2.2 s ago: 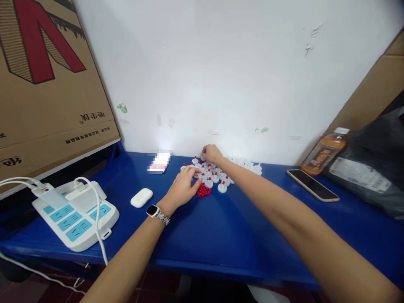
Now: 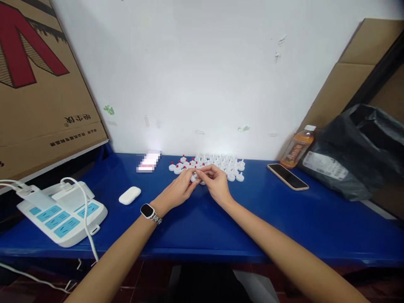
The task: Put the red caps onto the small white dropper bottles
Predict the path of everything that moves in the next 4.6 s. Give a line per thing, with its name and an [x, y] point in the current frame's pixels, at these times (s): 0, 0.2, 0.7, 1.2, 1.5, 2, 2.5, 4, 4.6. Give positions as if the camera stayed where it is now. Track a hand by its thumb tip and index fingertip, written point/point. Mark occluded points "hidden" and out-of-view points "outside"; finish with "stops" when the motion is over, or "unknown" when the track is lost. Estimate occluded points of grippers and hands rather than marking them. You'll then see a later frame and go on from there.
small white dropper bottle top: [194, 178] [192, 176] [190, 172] [188, 159] [189, 159] [189, 159] [189, 159] [189, 159] hidden
small white dropper bottle top: hidden hidden hidden hidden [198, 159] [189, 170] [184, 173] [192, 176] [195, 170]
small red cap: [196, 171] [195, 170] [193, 168] [189, 154] [189, 155] [189, 155] [189, 155] [189, 155] hidden
small red cap: hidden hidden hidden hidden hidden hidden [194, 186] [195, 170] [199, 165]
left hand: [199, 182]/[201, 174] [196, 180]/[198, 169] [197, 180]/[194, 162] [189, 176]/[188, 176] [189, 176]/[188, 177] [190, 176]/[187, 163] [190, 174]/[189, 174] [196, 179]/[198, 176] [198, 179]/[192, 159]
right hand: [197, 171]/[200, 171] [197, 172]/[196, 173] [197, 167]/[201, 168] [191, 155]/[190, 154] [196, 154]/[197, 153] [191, 163]/[193, 166] [196, 188]/[195, 188] [196, 170]/[197, 176] [199, 163]/[203, 166]

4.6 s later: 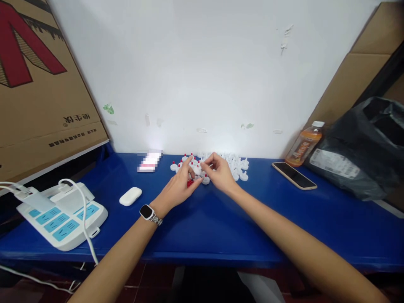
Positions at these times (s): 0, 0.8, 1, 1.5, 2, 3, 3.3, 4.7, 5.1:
small white dropper bottle top: [198, 169] [198, 153] hidden hidden hidden hidden hidden hidden hidden
small white dropper bottle top: hidden hidden [200, 155] [192, 167] [184, 173] [193, 175] [195, 176] [194, 174] [202, 152]
small red cap: [201, 164] [197, 147] hidden hidden hidden hidden hidden hidden hidden
small red cap: hidden hidden hidden hidden [192, 190] [200, 169] [200, 169] [197, 168] [202, 148]
left hand: [200, 179]/[194, 158] [194, 177]/[194, 172] [194, 177]/[194, 173] [193, 173]/[191, 156] [189, 175]/[187, 171] [198, 179]/[196, 178] [201, 181]/[199, 181] [200, 180]/[198, 161] [192, 174]/[194, 174]
right hand: [201, 163]/[206, 165] [197, 147]/[197, 148] [201, 153]/[200, 151] [195, 161]/[197, 164] [194, 191]/[193, 192] [199, 170]/[200, 172] [200, 169]/[200, 171] [197, 170]/[198, 174] [205, 148]/[202, 148]

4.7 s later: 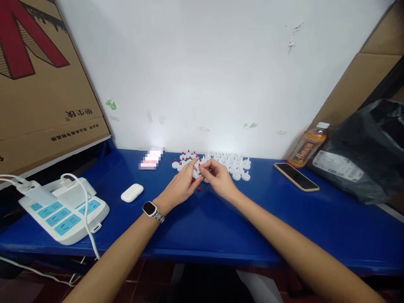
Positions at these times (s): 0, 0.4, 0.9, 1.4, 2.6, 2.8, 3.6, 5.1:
small white dropper bottle top: [196, 172] [204, 150] hidden hidden hidden hidden hidden hidden
small white dropper bottle top: hidden hidden [208, 156] [193, 171] [199, 177] [199, 177] [200, 173] hidden
small red cap: [200, 165] [204, 145] hidden hidden hidden hidden hidden hidden
left hand: [203, 177]/[201, 158] [195, 171]/[196, 172] [196, 173]/[195, 176] [200, 174]/[201, 164] [201, 182]/[204, 167] [201, 183]/[205, 168] [204, 180]/[202, 157] [199, 175]/[198, 163]
right hand: [200, 168]/[201, 171] [207, 145]/[204, 146] [209, 153]/[208, 152] [197, 165]/[197, 167] [204, 170]/[204, 172] [204, 170]/[205, 172] [204, 170]/[200, 171] [212, 153]/[209, 152]

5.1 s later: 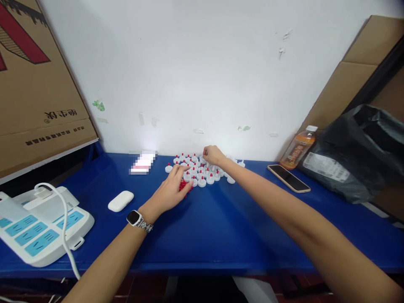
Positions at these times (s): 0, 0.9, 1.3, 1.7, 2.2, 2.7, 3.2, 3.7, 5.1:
small white dropper bottle top: [203, 160] [186, 174] [180, 175] [185, 177] [190, 180] [191, 182] [191, 176] [199, 154] hidden
small red cap: hidden hidden [188, 191] [194, 179] [195, 175] [194, 176] [195, 171] [202, 151] hidden
left hand: [193, 182]/[192, 168] [192, 179]/[192, 168] [184, 177]/[183, 171] [190, 181]/[190, 174] [195, 185]/[198, 179] [196, 186]/[199, 180] [195, 181]/[196, 166] [192, 180]/[190, 167] [193, 180]/[192, 165]
right hand: [206, 157]/[204, 156] [192, 168]/[191, 171] [189, 193]/[189, 192] [194, 180]/[194, 179] [196, 176]/[197, 177] [196, 176]/[195, 177] [197, 171]/[197, 179] [203, 152]/[203, 153] [192, 167]/[192, 170]

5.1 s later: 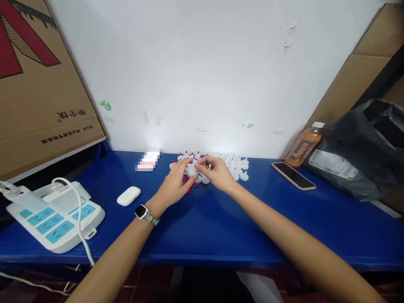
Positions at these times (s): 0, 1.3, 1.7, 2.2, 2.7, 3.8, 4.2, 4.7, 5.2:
small white dropper bottle top: [192, 170] [198, 178] [201, 179] [195, 174] [210, 152] hidden hidden hidden hidden
small white dropper bottle top: hidden hidden hidden hidden hidden hidden [212, 164] [193, 171] [185, 176]
small red cap: hidden [200, 173] [202, 172] [198, 170] [209, 146] hidden hidden hidden hidden
left hand: [197, 176]/[196, 162] [203, 182]/[205, 172] [204, 184]/[207, 172] [199, 179]/[196, 159] [194, 173]/[193, 169] [198, 177]/[198, 177] [198, 176]/[197, 176] [195, 175]/[198, 176] [193, 178]/[194, 174]
right hand: [196, 164]/[196, 167] [200, 174]/[202, 175] [202, 172]/[203, 173] [200, 172]/[197, 174] [211, 145]/[209, 145] [214, 157]/[213, 158] [212, 159]/[211, 162] [200, 172]/[197, 174] [197, 188]/[196, 190]

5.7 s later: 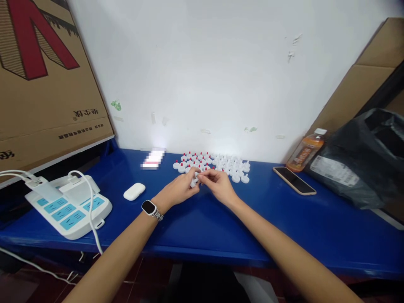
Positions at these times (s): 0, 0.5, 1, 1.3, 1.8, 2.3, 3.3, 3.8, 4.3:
small white dropper bottle top: [194, 181] [197, 177] [216, 157] [213, 162] hidden hidden hidden hidden hidden
small white dropper bottle top: hidden hidden hidden hidden [218, 157] [212, 153] [186, 170] [201, 176] [205, 172]
small red cap: [197, 174] [200, 171] [219, 153] [212, 156] hidden hidden hidden hidden hidden
small red cap: hidden hidden hidden hidden hidden hidden [196, 181] [205, 171] [207, 166]
left hand: [198, 185]/[203, 174] [202, 181]/[200, 162] [206, 179]/[203, 162] [203, 178]/[202, 174] [205, 174]/[204, 173] [201, 169]/[201, 169] [193, 173]/[192, 171] [207, 179]/[204, 180] [209, 180]/[207, 165]
right hand: [198, 177]/[198, 178] [200, 173]/[200, 179] [219, 155]/[222, 156] [215, 158]/[214, 158] [220, 151]/[219, 151] [214, 148]/[213, 150] [197, 181]/[199, 184] [205, 169]/[206, 173] [210, 165]/[213, 168]

